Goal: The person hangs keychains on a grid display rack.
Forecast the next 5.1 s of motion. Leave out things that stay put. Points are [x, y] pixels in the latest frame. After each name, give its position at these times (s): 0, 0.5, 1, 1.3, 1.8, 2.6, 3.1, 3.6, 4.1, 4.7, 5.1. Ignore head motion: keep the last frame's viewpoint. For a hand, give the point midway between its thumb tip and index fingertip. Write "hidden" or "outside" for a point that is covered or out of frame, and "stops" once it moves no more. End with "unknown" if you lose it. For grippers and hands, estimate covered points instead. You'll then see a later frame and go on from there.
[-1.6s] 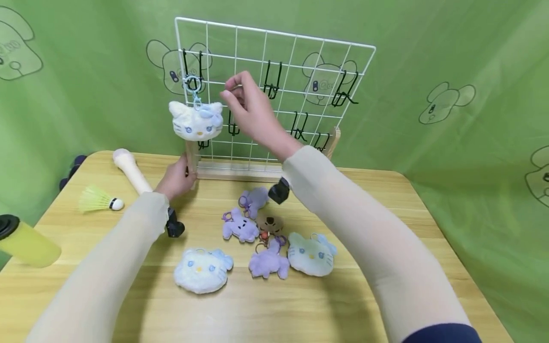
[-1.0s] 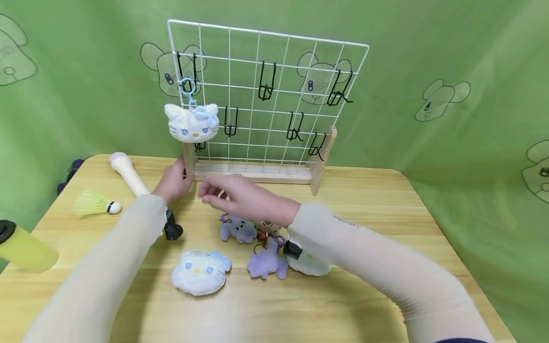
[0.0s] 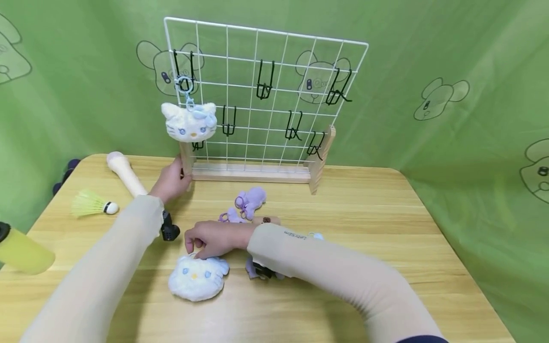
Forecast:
white plush cat keychain: [197, 278] [197, 281] [196, 282] [196, 283] [197, 288] [253, 181] [260, 140] [259, 131] [259, 131] [263, 127] [264, 127]
right hand: [208, 255] [212, 256] [209, 253] [213, 250] [217, 237] [279, 133] [287, 88] [285, 86] [285, 89] [293, 93] [303, 111]

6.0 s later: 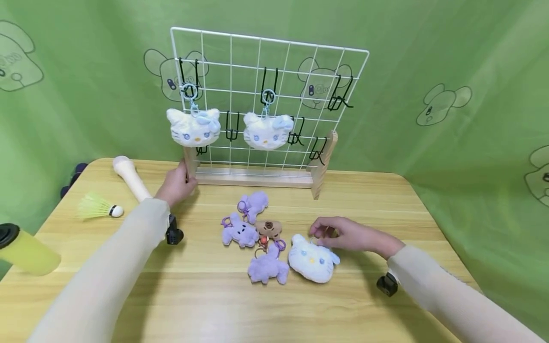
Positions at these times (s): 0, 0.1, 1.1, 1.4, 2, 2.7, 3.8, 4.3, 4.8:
white plush cat keychain: [312, 260] [310, 261] [304, 262] [305, 261] [306, 262] [310, 259] [328, 209] [339, 157] [332, 140]
right hand: [327, 239] [326, 243] [325, 246] [330, 243] [325, 242] [338, 233] [353, 175] [371, 115] [362, 99]

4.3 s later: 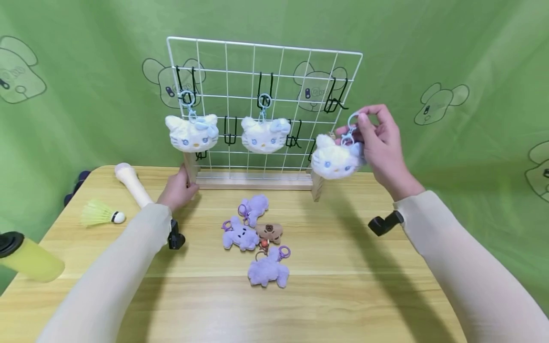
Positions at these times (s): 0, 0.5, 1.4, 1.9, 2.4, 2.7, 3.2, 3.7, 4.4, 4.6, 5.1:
white plush cat keychain: [335, 158] [329, 141] stops
right hand: [366, 116] [357, 101] [354, 105] [382, 118] [339, 191] [308, 234] [296, 250] [299, 252] [298, 252] [297, 248] [293, 239]

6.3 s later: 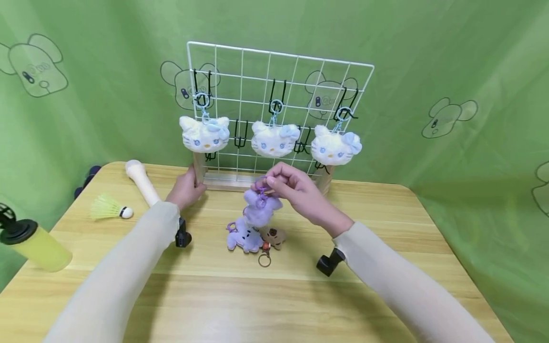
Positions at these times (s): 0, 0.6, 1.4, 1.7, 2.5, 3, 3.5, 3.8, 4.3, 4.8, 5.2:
purple plush bunny keychain: [261, 207] [240, 189] [235, 173] [230, 168] [231, 164] [238, 163] stops
purple plush bunny keychain: [244, 237] [244, 237] [244, 237] [244, 237] [244, 237] [244, 237] [244, 237] [244, 237] [241, 241] [250, 244] [255, 244]
right hand: [281, 183] [259, 163] [255, 148] [253, 147] [254, 149] [262, 177] [254, 218] [246, 223] [245, 226] [253, 226] [265, 218]

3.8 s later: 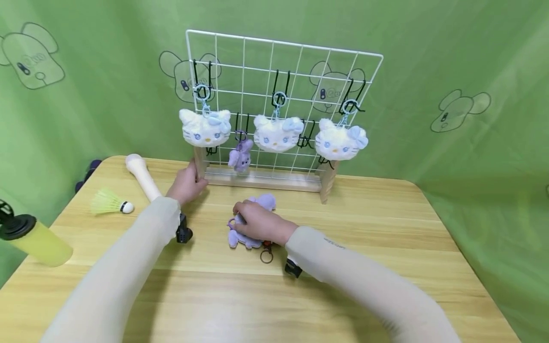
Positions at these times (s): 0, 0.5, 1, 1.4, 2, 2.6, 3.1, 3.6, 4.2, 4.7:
purple plush bunny keychain: [244, 237] [243, 238] [252, 241] [257, 241] [270, 236] [294, 202] [299, 186] [294, 177] [292, 172] [290, 167]
right hand: [248, 219] [247, 223] [255, 223] [267, 215] [291, 204] [322, 174] [332, 157] [326, 152] [319, 150] [316, 149]

